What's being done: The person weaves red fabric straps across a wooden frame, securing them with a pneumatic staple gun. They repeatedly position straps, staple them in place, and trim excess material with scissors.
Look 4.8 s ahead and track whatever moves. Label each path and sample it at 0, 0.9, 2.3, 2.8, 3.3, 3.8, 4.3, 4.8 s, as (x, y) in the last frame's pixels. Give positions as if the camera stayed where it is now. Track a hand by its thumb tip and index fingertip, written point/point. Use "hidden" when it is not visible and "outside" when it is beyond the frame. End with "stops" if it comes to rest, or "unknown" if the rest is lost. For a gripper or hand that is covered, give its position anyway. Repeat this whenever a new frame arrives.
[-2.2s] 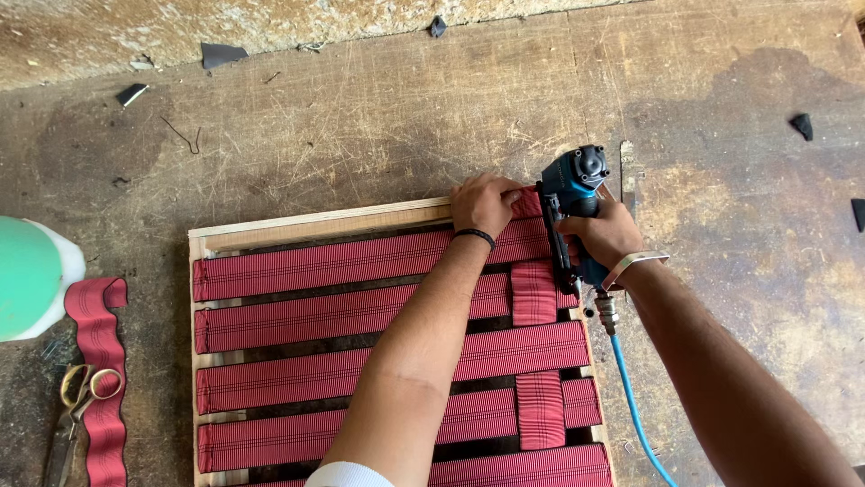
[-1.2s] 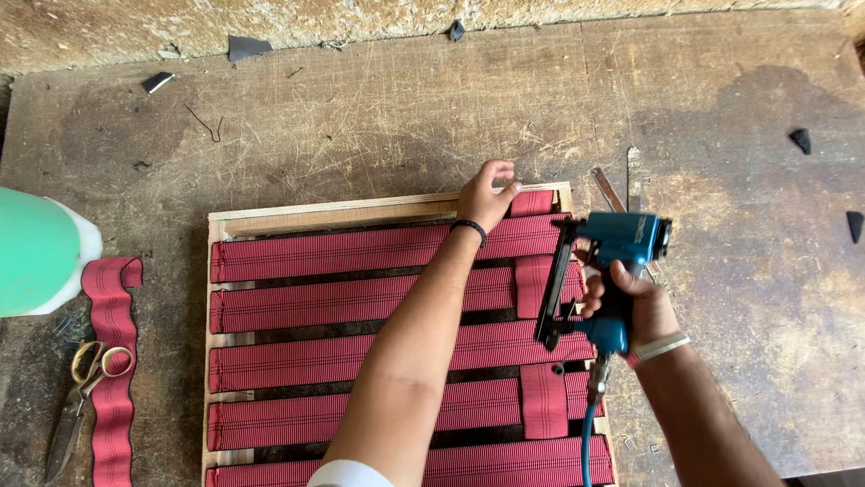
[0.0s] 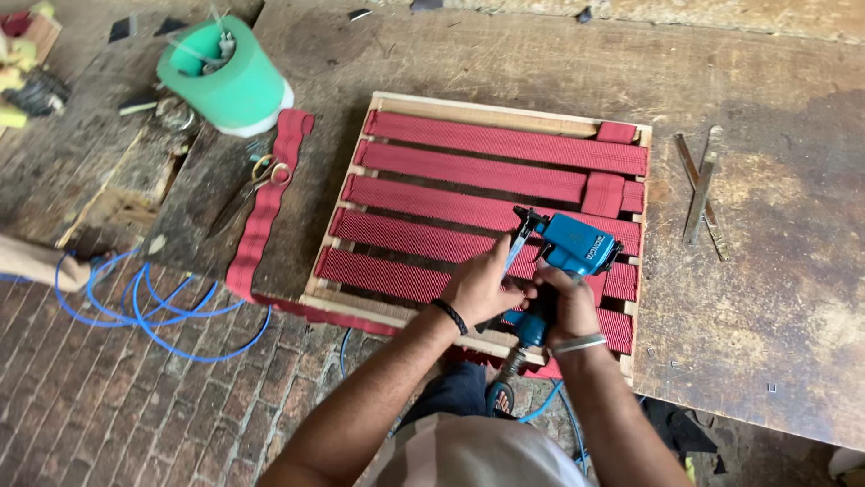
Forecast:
blue pneumatic staple gun: (557, 268) (391, 175) (380, 156) (370, 149) (366, 150) (371, 159) (369, 156) (399, 171)
strip of staples: hidden hidden hidden hidden hidden (227, 106) (235, 123) (347, 138)
strip of staples: hidden hidden hidden hidden hidden (232, 111) (245, 131) (256, 133)
left hand: (522, 291)/(517, 232) (353, 196)/(339, 188) (217, 55)/(222, 59) (231, 56)/(237, 63) (203, 41)/(207, 36) (211, 117)/(208, 116) (229, 138)/(222, 137) (328, 154)/(322, 154)
right hand: (542, 264)/(542, 265) (379, 176)/(382, 178) (376, 153)/(375, 154) (365, 146)/(366, 147) (359, 147)/(361, 150) (366, 154)/(368, 155) (364, 151)/(367, 153) (397, 177)/(397, 167)

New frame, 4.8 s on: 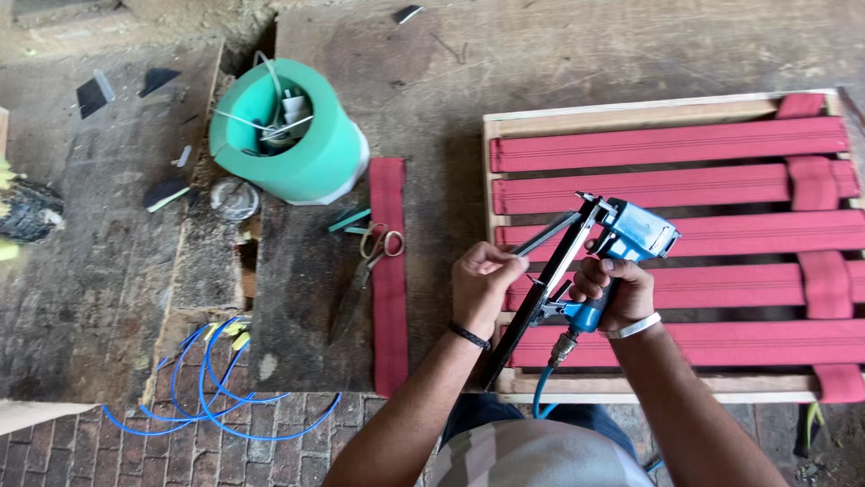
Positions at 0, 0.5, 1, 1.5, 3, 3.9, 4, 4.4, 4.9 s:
blue pneumatic staple gun: (604, 257) (864, 350) outside outside outside outside outside outside outside
long red webbing strap: (389, 318) (389, 318) (389, 318) (389, 318) (847, 192) (859, 193) stops
strip of staples: (543, 237) (763, 333) hidden hidden hidden hidden hidden hidden hidden
left hand: (522, 260)/(512, 261) (741, 339)/(720, 334) (839, 308)/(849, 334) outside (808, 107)/(793, 75) (785, 133)/(748, 100) (790, 127)/(752, 96) (776, 141)/(754, 94) (770, 146)/(757, 97)
right hand: (609, 266)/(593, 249) (794, 335)/(774, 311) outside outside outside outside outside outside outside

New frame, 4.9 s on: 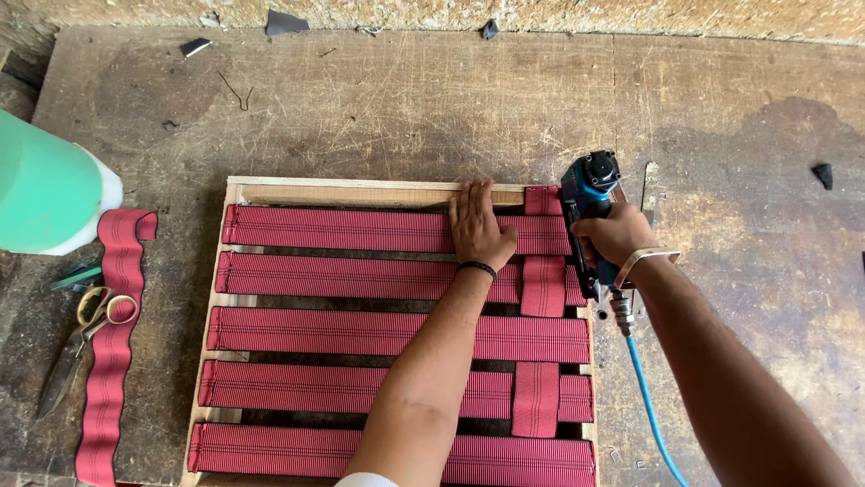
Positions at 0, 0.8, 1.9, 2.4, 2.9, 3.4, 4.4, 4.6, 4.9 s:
blue pneumatic staple gun: (589, 216) (564, 214) (653, 364) stops
long red webbing strap: (542, 287) (542, 287) (542, 287) outside outside outside outside outside (512, 486)
left hand: (502, 226)/(485, 179) (501, 225)/(487, 178) (518, 453)/(514, 421) outside outside outside outside outside outside
right hand: (576, 229)/(582, 236) (552, 230)/(557, 231) outside outside outside outside outside/(530, 461) outside/(532, 458) outside/(532, 451)

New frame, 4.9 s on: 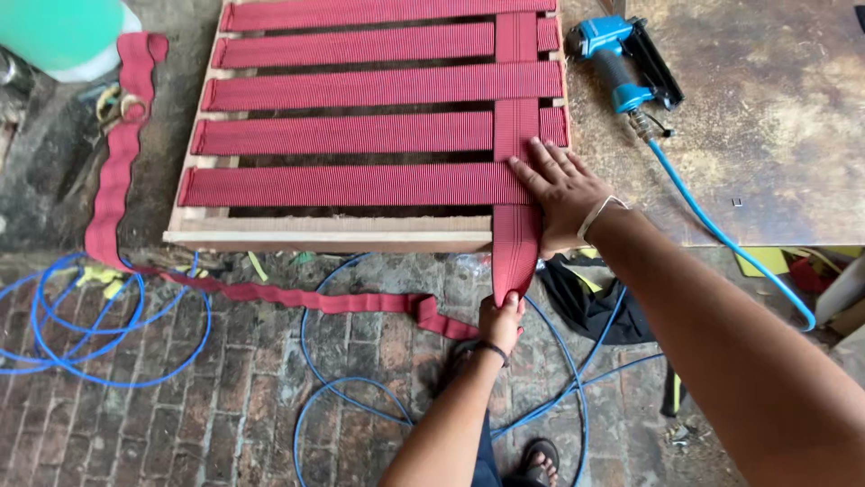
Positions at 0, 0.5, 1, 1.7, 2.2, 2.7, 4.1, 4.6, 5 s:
blue pneumatic staple gun: (623, 62) (623, 62) (634, 30) (611, 305) (572, 305) (556, 290) (536, 116) (520, 91) (540, 67)
long red webbing strap: (511, 271) (510, 262) (529, 272) (533, 268) (536, 268) (538, 262) (435, 323) (435, 323) (124, 219)
left hand: (516, 287)/(522, 306) (519, 266)/(515, 267) (528, 274)/(521, 253) (524, 276)/(521, 278) (525, 278)/(522, 284) (530, 280)/(528, 283) (380, 347)/(379, 345) (292, 349)/(300, 346) (154, 226)/(119, 220)
right hand: (540, 258)/(507, 158) (472, 199)/(498, 121) (605, 88)/(644, 28) (588, 335)/(598, 351) (550, 333)/(566, 350) (535, 319)/(553, 332) (538, 156)/(543, 102) (510, 127)/(495, 89) (426, 130)/(429, 105)

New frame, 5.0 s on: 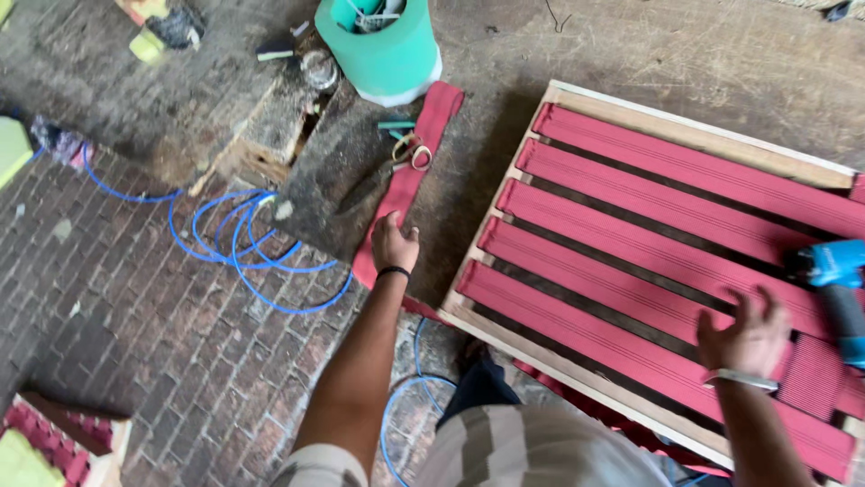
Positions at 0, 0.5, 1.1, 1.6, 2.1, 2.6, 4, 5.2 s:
long red webbing strap: (395, 210) (411, 186) (534, 294) (630, 396) (738, 479) (674, 404) (695, 298) (609, 420)
left hand: (416, 231)/(396, 214) (411, 211)/(388, 183) (491, 320)/(505, 309) (547, 398)/(586, 388) (663, 477)/(657, 467) (719, 378)/(723, 368) (742, 268)/(732, 261) (679, 241)/(660, 247)
right hand: (708, 313)/(728, 298) (545, 291)/(549, 279) (549, 228)/(526, 217) (833, 377)/(817, 345) outside (731, 426)/(730, 418) (747, 341)/(759, 328) (695, 269)/(740, 256)

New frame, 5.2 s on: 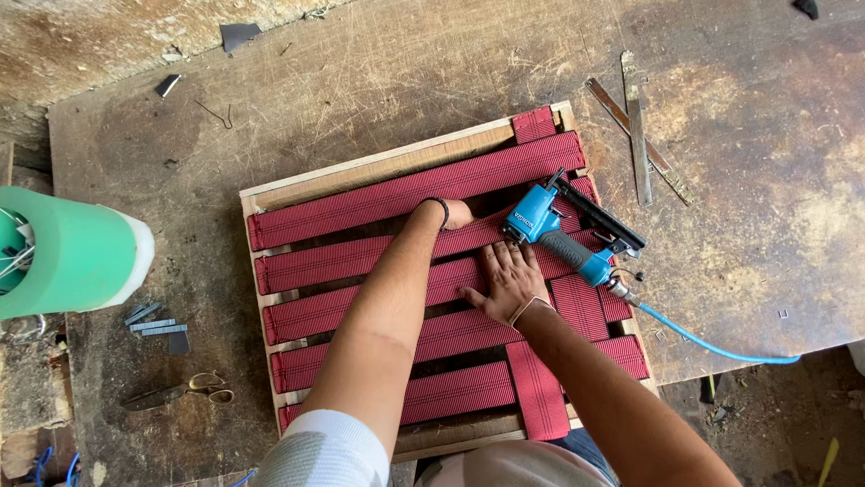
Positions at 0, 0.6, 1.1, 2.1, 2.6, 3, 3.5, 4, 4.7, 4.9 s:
blue pneumatic staple gun: (568, 233) (568, 233) (568, 233) (568, 233) (576, 218) (567, 150) (534, 128) (528, 125) (507, 145) (515, 141)
long red webbing strap: (537, 386) (503, 259) (510, 253) (511, 268) (522, 266) (522, 260) (523, 261) (526, 255) stops
left hand: (470, 216)/(462, 228) (472, 156)/(469, 163) (485, 124)/(481, 118) (483, 134)/(480, 132) (490, 125)/(488, 126) (491, 120)/(487, 120) (491, 123)/(483, 114) (477, 143)/(439, 120) (466, 148)/(437, 123) (466, 147)/(437, 123)
right hand: (461, 287)/(490, 239) (509, 272)/(505, 264) (504, 134)/(505, 120) (495, 127)/(502, 120) (561, 269)/(592, 209) (551, 170)/(560, 165) (526, 151)/(529, 151) (520, 150)/(522, 149) (500, 163)/(505, 164) (508, 159)/(515, 164)

